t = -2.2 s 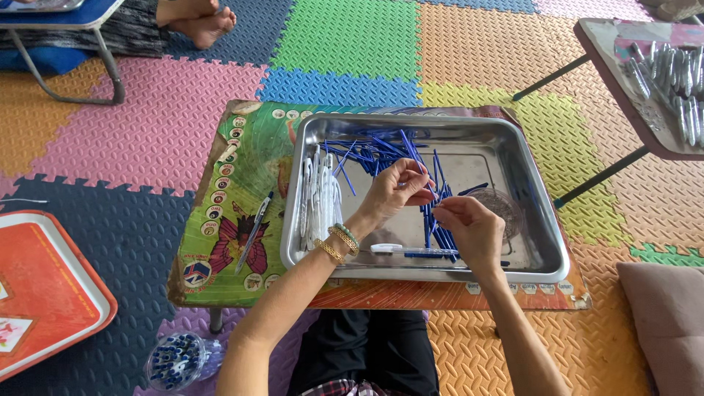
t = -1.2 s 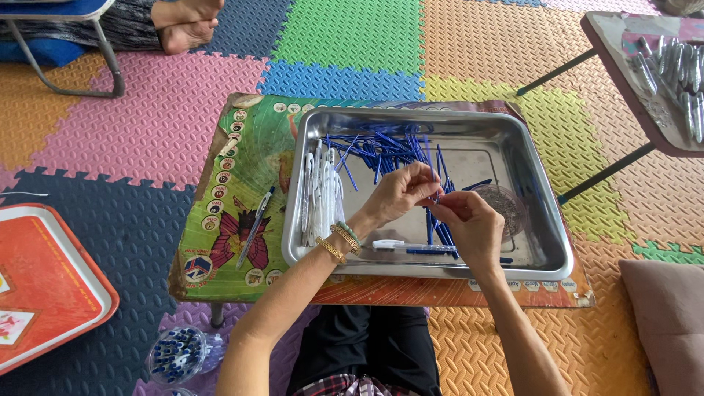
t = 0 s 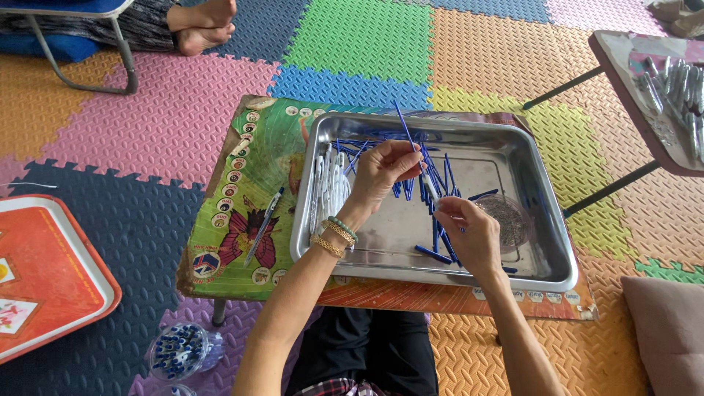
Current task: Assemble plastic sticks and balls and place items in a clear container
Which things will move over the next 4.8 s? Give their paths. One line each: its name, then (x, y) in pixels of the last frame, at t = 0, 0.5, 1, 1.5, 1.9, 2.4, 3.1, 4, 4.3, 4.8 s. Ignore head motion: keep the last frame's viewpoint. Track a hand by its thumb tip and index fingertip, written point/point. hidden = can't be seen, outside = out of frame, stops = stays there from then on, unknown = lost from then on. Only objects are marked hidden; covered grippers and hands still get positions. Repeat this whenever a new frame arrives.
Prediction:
white and clear pen barrel: (437, 201) (431, 204) (433, 205) (412, 159) (375, 140) (373, 139) (411, 178) (414, 184) (405, 181) (422, 189)
thin blue ink refill: (409, 136) (408, 134) (428, 160) hidden hidden hidden hidden hidden hidden hidden
short blue plastic stick: hidden hidden hidden hidden hidden hidden (453, 199) (458, 187) (452, 193) (470, 173)
left hand: (421, 155)/(418, 145) (419, 155)/(417, 144) (430, 172)/(431, 158) (413, 150)/(416, 131) (375, 127)/(378, 110) (378, 127)/(382, 113) (427, 172)/(435, 156) (433, 188)/(440, 165) (432, 188)/(435, 174) (436, 197)/(442, 185)
right hand: (439, 215)/(441, 201) (435, 217)/(437, 203) (433, 216)/(438, 199) (440, 208)/(441, 198) (377, 201)/(369, 196) (435, 214)/(436, 215) (456, 194)/(449, 176) (461, 195)/(454, 186) (453, 199)/(446, 191) (492, 170)/(495, 163)

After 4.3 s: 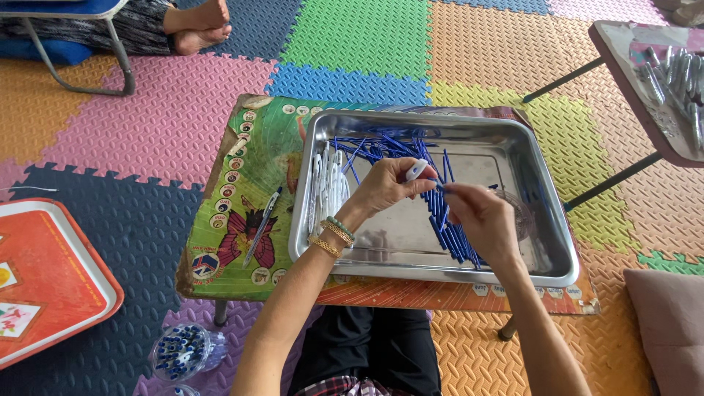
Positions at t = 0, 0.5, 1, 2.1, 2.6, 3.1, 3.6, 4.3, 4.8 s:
white and clear pen barrel: (405, 179) (422, 187) (425, 195) (437, 197) stops
short blue plastic stick: (452, 190) (471, 170) (471, 175) (479, 178) (466, 174) hidden hidden hidden hidden
left hand: (432, 186)/(435, 171) (436, 194)/(442, 182) (439, 200)/(447, 187) (438, 202)/(456, 199) (435, 198)/(449, 174) (438, 201)/(454, 181) (438, 196)/(452, 180) (438, 196)/(453, 186) (435, 192)/(449, 185)
right hand: (453, 197)/(447, 188) (493, 167)/(496, 160) (489, 170)/(490, 164) (492, 166)/(499, 166) (476, 168)/(469, 179) (465, 171)/(477, 161) (470, 167)/(474, 170) (467, 175)/(484, 163) (466, 186)/(468, 176)

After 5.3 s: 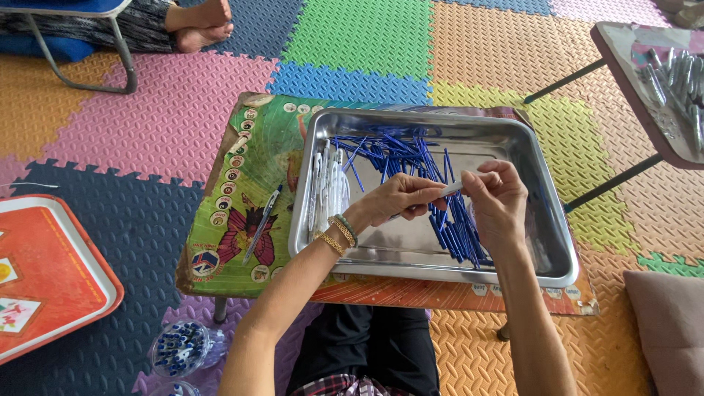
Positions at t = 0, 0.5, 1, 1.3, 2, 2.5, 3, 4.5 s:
left hand: (438, 193)/(451, 186) (437, 198)/(449, 188) (433, 190)/(446, 190) (435, 192)/(446, 187) (434, 182)/(445, 174) (434, 193)/(444, 185) (438, 202)/(444, 189) (429, 188)/(437, 187)
right hand: (463, 174)/(480, 169) (459, 179)/(471, 175) (457, 181)/(466, 168) (459, 182)/(468, 172) (459, 166)/(471, 159) (460, 180)/(476, 168) (457, 182)/(475, 180) (456, 170)/(467, 161)

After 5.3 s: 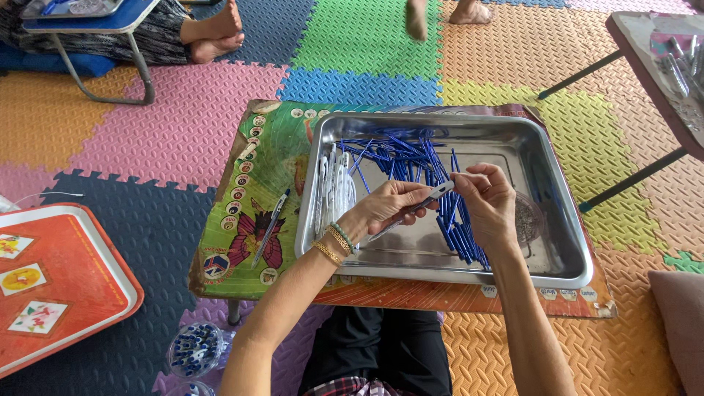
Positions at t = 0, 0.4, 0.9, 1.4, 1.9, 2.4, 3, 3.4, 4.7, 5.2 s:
white and clear pen barrel: (427, 199) (429, 201) (425, 195) (424, 192) (223, 186) (145, 363) (157, 387) outside hidden hidden
left hand: (430, 192)/(438, 191) (431, 198)/(437, 191) (429, 191)/(435, 185) (431, 189)/(438, 180) (214, 182)/(215, 187) (144, 352)/(126, 336) (161, 387)/(159, 382) outside/(187, 392) (442, 170)/(442, 163) (441, 158)/(442, 151)
right hand: (456, 176)/(468, 167) (458, 183)/(465, 176) (456, 177)/(459, 171) (456, 174)/(460, 160) (460, 213)/(457, 206) (444, 230)/(442, 214) (455, 226)/(450, 223) (458, 220)/(452, 215) (479, 207)/(481, 203) (482, 213)/(478, 208)

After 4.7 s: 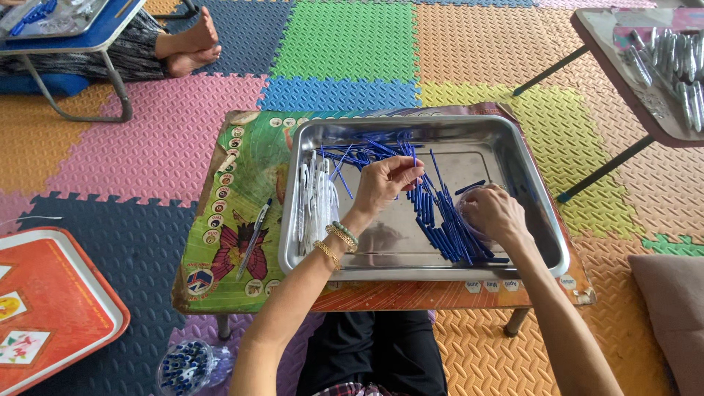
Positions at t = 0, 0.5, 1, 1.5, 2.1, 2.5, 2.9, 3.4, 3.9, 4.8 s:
thin blue ink refill: (416, 163) (413, 157) (410, 159) (412, 167) (410, 164) (411, 165) (408, 161) (349, 130) (356, 133) (406, 152)
white and clear pen barrel: hidden hidden hidden hidden hidden hidden hidden (343, 223) (408, 197) (415, 189)
small metal spring: hidden hidden hidden (440, 205) (436, 200) (435, 199) (421, 188) hidden hidden hidden
left hand: (421, 171)/(421, 164) (419, 160)/(420, 153) (415, 161)/(415, 155) (407, 153)/(409, 149) (407, 153)/(408, 148) (408, 155)/(409, 151) (414, 158)/(415, 154) (347, 123)/(348, 117) (357, 128)/(359, 121) (410, 166)/(413, 145)
right hand: (462, 205)/(463, 201) (464, 211)/(460, 206) (472, 207)/(469, 200) (447, 211)/(447, 202) (439, 210)/(439, 200) (440, 208)/(438, 199) (423, 194)/(424, 185) (331, 239)/(344, 222) (425, 231)/(423, 216) (420, 220)/(421, 205)

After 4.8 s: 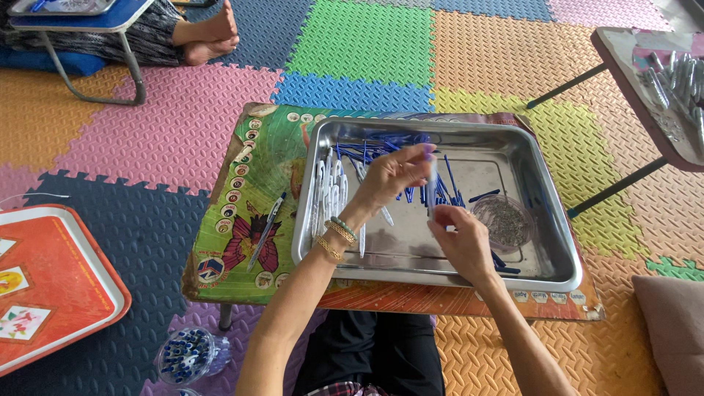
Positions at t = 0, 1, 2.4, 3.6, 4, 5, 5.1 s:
white and clear pen barrel: (431, 192) (426, 172) (443, 198) stops
short blue plastic stick: hidden (452, 219) (496, 180) (492, 180) (492, 179) (484, 175) (485, 174)
left hand: (431, 168)/(435, 148) (433, 183)/(438, 175) (442, 203)/(450, 189) (440, 195)/(453, 186) stops
right hand: (432, 223)/(435, 209) (451, 232)/(448, 214) (511, 173)/(515, 160) (497, 175)/(502, 160) (495, 177)/(509, 163) (487, 166)/(497, 156) (488, 166)/(494, 154)

